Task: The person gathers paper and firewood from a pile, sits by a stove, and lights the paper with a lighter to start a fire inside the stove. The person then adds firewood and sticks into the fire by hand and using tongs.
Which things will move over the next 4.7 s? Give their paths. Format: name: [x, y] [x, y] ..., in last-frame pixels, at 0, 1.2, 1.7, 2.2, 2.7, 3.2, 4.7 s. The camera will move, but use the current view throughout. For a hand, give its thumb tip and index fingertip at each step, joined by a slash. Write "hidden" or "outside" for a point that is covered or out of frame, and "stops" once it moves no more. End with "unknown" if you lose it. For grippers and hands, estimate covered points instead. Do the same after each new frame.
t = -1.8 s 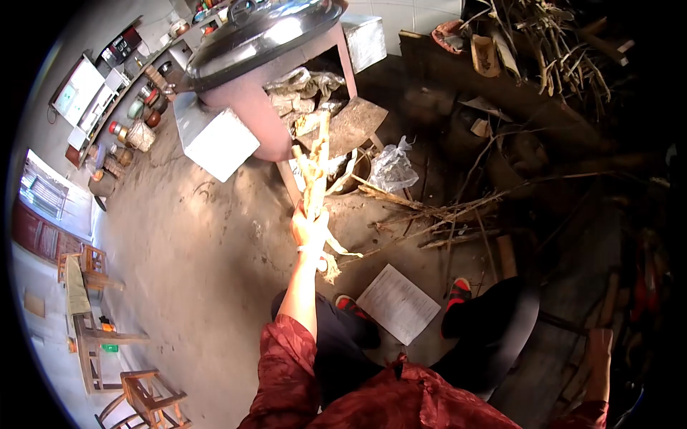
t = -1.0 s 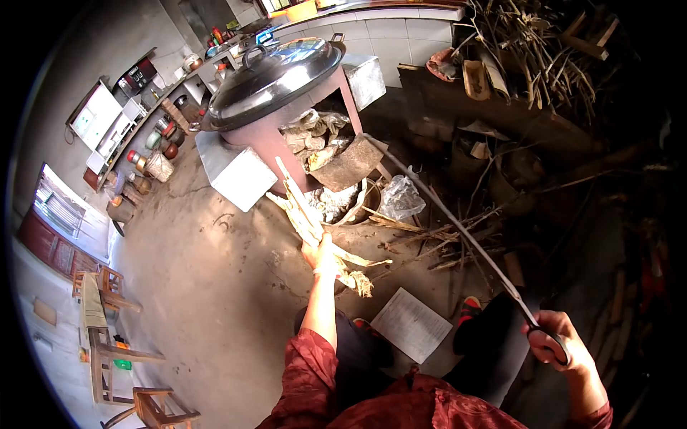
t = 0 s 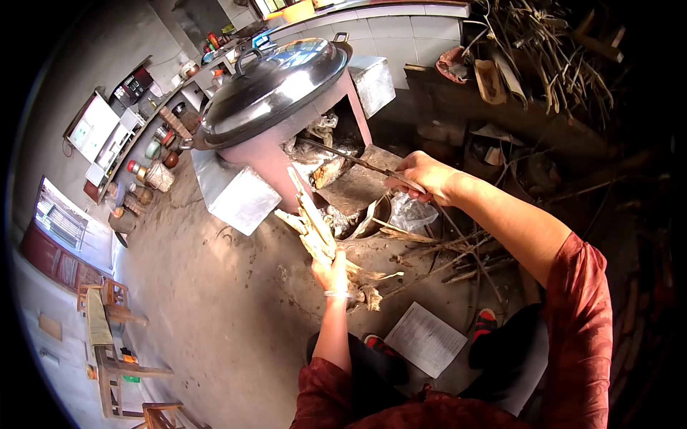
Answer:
bundle of dry stalks: [322, 241] [319, 243] [317, 244] [317, 242] [319, 245] [328, 250] [361, 250]
long iron fire tongs: [367, 165] [388, 172] [383, 191] [392, 207] [460, 246] [531, 314] [590, 337]
yellowish dry husk piece: [327, 172] hidden hidden hidden [288, 173] [383, 188] hidden
left hand: [340, 248]/[330, 243] [335, 249]/[330, 244] [332, 248]/[324, 243] [333, 247]/[325, 243] [336, 252]/[325, 243] [342, 255]/[329, 248] [373, 256]/[365, 253]
right hand: [387, 184]/[394, 186] [389, 166]/[439, 190] [402, 183]/[412, 227] [432, 239]/[431, 254] [555, 342]/[525, 344] [595, 419]/[577, 410] [626, 340]/[629, 324]

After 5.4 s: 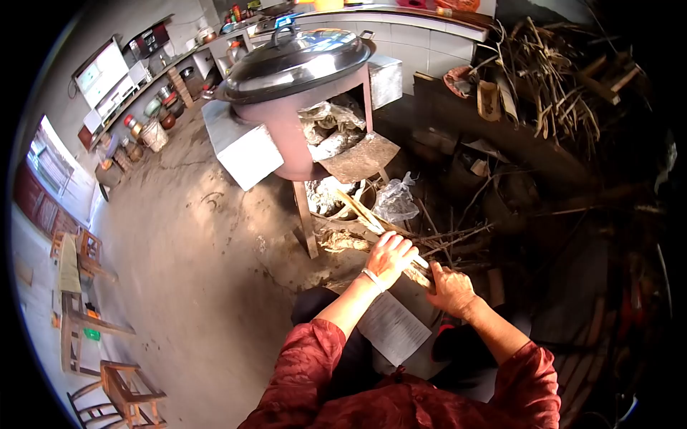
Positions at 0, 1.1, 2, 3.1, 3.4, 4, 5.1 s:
bundle of dry stalks: [386, 240] [433, 249] [418, 277] [404, 213] [389, 214] [337, 184] [305, 144]
left hand: [409, 258]/[413, 251] [393, 244]/[393, 235] [389, 267]/[391, 250] [427, 227]/[426, 234] [410, 224]/[413, 228] [369, 189]/[353, 189] [324, 120]/[318, 125]
right hand: [426, 297]/[435, 263] [471, 283]/[476, 262] [442, 277]/[430, 286] [434, 261]/[424, 232] [434, 258]/[417, 229] [441, 247]/[422, 232] [420, 283]/[401, 287]

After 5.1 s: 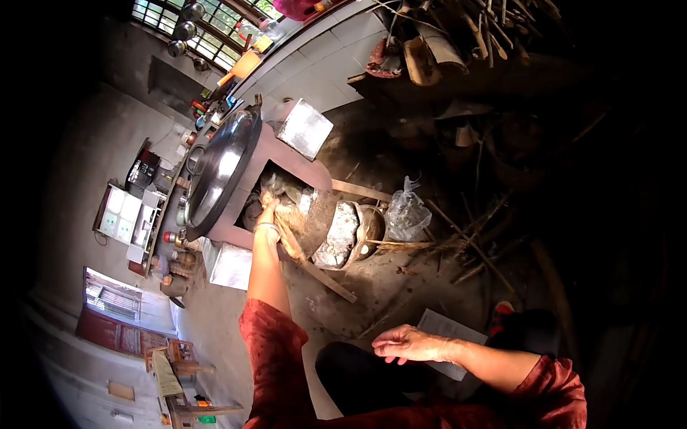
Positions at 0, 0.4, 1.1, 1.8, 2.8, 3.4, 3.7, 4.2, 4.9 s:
bundle of dry stalks: [282, 220] [300, 201] [283, 196] [290, 197] stops
printed sheet of white paper: [451, 335] [451, 335] [451, 335] [451, 335] [451, 335] [451, 335] [451, 335] [447, 347] [411, 328]
left hand: [276, 199]/[278, 201] [280, 183]/[283, 191] [282, 193]/[272, 209] [380, 291]/[383, 282] [368, 298]/[367, 287] [363, 301]/[361, 289] [362, 305]/[360, 294] [360, 309]/[358, 298] [388, 321]/[367, 292]
right hand: [376, 350]/[374, 348] [383, 356]/[378, 347] [378, 347]/[378, 337] [465, 247]/[469, 238] [454, 159]/[455, 158] [404, 248]/[402, 245] [438, 317]/[441, 312] [445, 325]/[448, 323] [398, 314]/[391, 313]

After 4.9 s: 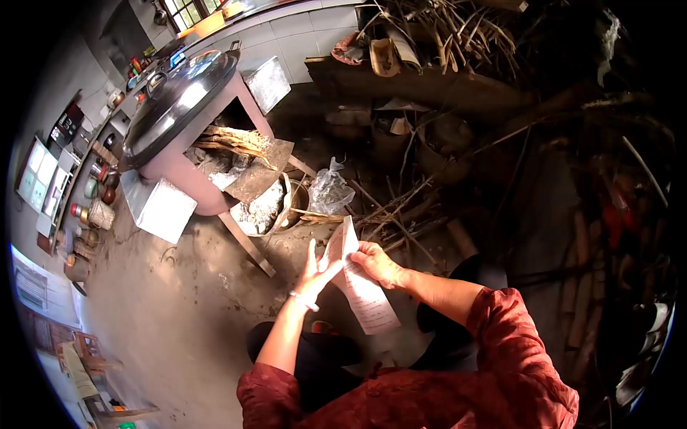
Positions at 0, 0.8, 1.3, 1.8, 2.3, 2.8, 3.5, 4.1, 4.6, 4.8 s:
printed sheet of white paper: [356, 277] [340, 252] [337, 251] [349, 259] [339, 254] [348, 264] [354, 246] [349, 228] stops
left hand: [340, 264]/[312, 240] [314, 237]/[341, 238] [333, 246]/[342, 243] [341, 267]/[349, 266] [344, 251]/[343, 254] [361, 265]/[345, 247] [358, 254]/[353, 241] [339, 254]/[338, 251] [330, 259]/[330, 263] [329, 259]/[327, 263]
right hand: [350, 255]/[343, 256] [350, 221]/[343, 218] [347, 215]/[336, 222] [352, 214]/[349, 214] [340, 214]/[368, 191] [364, 211]/[382, 194] [380, 180]/[376, 195] [425, 170]/[426, 161] [609, 306]/[616, 303] [607, 309]/[612, 308]

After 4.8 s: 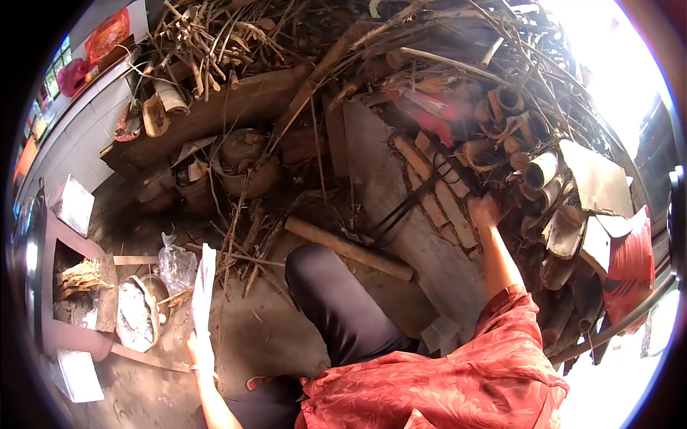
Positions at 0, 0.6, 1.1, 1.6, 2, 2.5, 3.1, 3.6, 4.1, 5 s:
printed sheet of white paper: [202, 298] [206, 300] [180, 302] [167, 311] [164, 307] [163, 300] [162, 302] [171, 295] stops
blue lighter: hidden [461, 189] [195, 238] [180, 262] [189, 269] [193, 270] [203, 280] stops
left hand: [201, 332]/[204, 335] [204, 330]/[203, 335] [188, 338]/[190, 340] [179, 344]/[182, 346] [169, 344]/[186, 346] [174, 340]/[173, 341] [171, 339]/[168, 341] [176, 336]/[174, 339] unknown
right hand: [479, 198]/[485, 193] [465, 195]/[464, 185] [199, 241]/[189, 237] [181, 268]/[176, 264] [192, 272]/[193, 276] [195, 269]/[194, 279] [194, 263]/[209, 286] [198, 266]/[213, 286] [199, 266]/[212, 285] [196, 265]/[212, 291]

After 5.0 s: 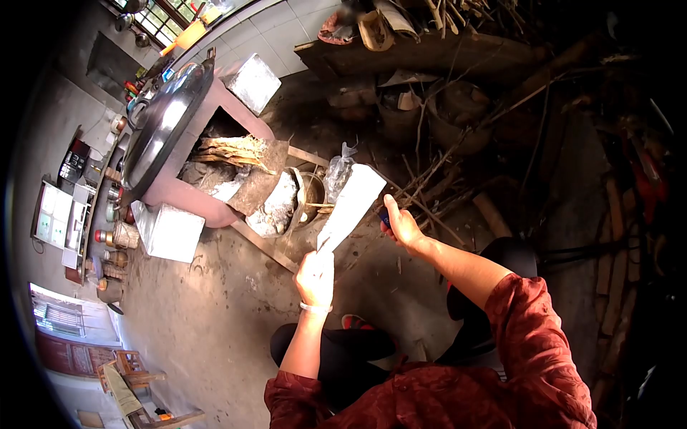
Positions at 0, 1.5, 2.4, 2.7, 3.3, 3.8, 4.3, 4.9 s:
printed sheet of white paper: [347, 213] [334, 211] [226, 216] [209, 208] [216, 180] [224, 173] [225, 170] [221, 168]
left hand: [329, 255]/[323, 255] [316, 251]/[310, 255] [213, 253]/[209, 255] [200, 234]/[195, 235] [214, 194]/[205, 199] [225, 183]/[212, 188] [228, 183]/[223, 185] [226, 178]/[223, 180]
right hand: [387, 197]/[387, 229] [634, 327]/[638, 327] [567, 245]/[573, 219] [435, 212]/[429, 190] [423, 221]/[415, 208] [417, 223]/[410, 214] [404, 240]/[397, 234] [403, 246]/[396, 241]

